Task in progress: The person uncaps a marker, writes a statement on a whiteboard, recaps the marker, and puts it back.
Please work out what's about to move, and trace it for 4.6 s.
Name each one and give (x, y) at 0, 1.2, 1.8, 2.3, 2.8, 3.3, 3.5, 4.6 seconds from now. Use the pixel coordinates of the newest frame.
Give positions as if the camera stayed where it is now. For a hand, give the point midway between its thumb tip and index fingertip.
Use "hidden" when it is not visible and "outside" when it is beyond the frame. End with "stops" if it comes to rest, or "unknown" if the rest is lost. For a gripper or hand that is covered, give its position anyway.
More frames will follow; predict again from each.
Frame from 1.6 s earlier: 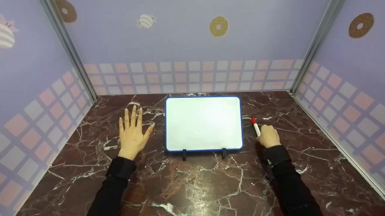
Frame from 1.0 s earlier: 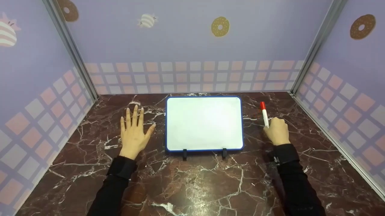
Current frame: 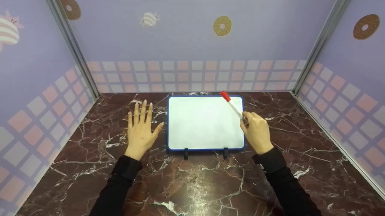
white marker with red end: (236, 111) (203, 138) (204, 136) (208, 131) (213, 126) stops
red marker cap: (226, 96) (188, 136) (189, 136) (184, 131) (163, 118) (144, 123) (143, 132) hidden
right hand: (240, 114) (211, 136) (212, 133) (218, 129) (222, 125) stops

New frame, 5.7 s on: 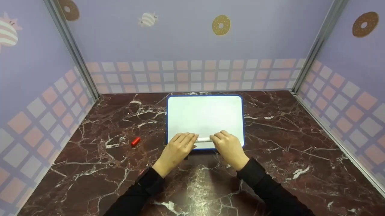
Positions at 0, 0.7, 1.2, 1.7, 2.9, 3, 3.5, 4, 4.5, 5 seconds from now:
white marker with red end: (203, 140) (203, 142) (206, 139) (205, 138) (209, 140) (210, 139) (213, 130) (208, 123) (199, 125) (194, 123)
left hand: (195, 137) (193, 139) (193, 137) (193, 137) (196, 141) (194, 137) (168, 111) (165, 116) (165, 121) (166, 121)
right hand: (210, 135) (207, 137) (206, 131) (204, 133) (202, 138) (203, 137) (208, 127) (200, 117) (188, 120) (183, 117)

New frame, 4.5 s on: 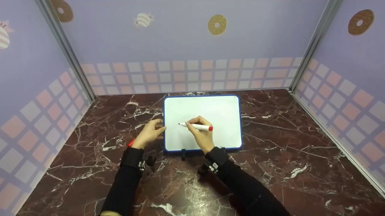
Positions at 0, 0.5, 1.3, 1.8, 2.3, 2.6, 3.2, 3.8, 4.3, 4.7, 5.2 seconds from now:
white marker with red end: (196, 126) (191, 124) (188, 122) (189, 127) (189, 126) (189, 125) (190, 125) (192, 125) (194, 123) (192, 122) (192, 125)
right hand: (185, 121) (179, 118) (178, 117) (179, 124) (180, 122) (180, 121) (181, 121) (183, 120) (184, 118) (182, 117) (184, 121)

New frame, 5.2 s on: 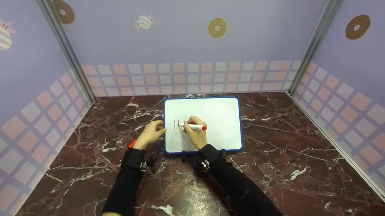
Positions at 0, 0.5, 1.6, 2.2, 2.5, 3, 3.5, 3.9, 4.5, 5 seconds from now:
white marker with red end: (192, 127) (192, 130) (198, 128) (199, 127) (197, 126) (196, 128) (198, 129) (199, 128) (203, 123) (201, 122)
right hand: (184, 122) (185, 127) (189, 124) (190, 122) (189, 121) (187, 125) (190, 126) (191, 125) (193, 118) (193, 117)

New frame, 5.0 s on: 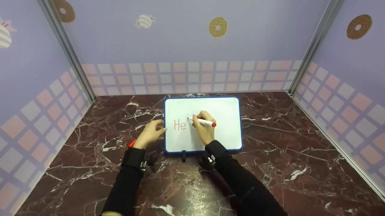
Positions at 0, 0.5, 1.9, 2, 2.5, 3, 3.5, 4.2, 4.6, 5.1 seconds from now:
white marker with red end: (202, 121) (201, 123) (205, 121) (206, 121) (206, 119) (206, 122) (207, 124) (209, 124) (213, 122) (212, 122)
right hand: (193, 116) (194, 120) (198, 118) (198, 116) (198, 115) (199, 119) (200, 122) (202, 121) (206, 118) (205, 118)

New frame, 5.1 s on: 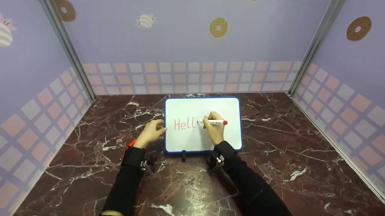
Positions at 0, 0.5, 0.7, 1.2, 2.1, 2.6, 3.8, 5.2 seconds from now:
white marker with red end: (212, 122) (215, 123) (214, 124) (212, 123) (216, 121) (223, 122) (224, 126) (225, 124)
right hand: (205, 118) (208, 120) (208, 121) (205, 120) (209, 117) (216, 118) (217, 122) (218, 121)

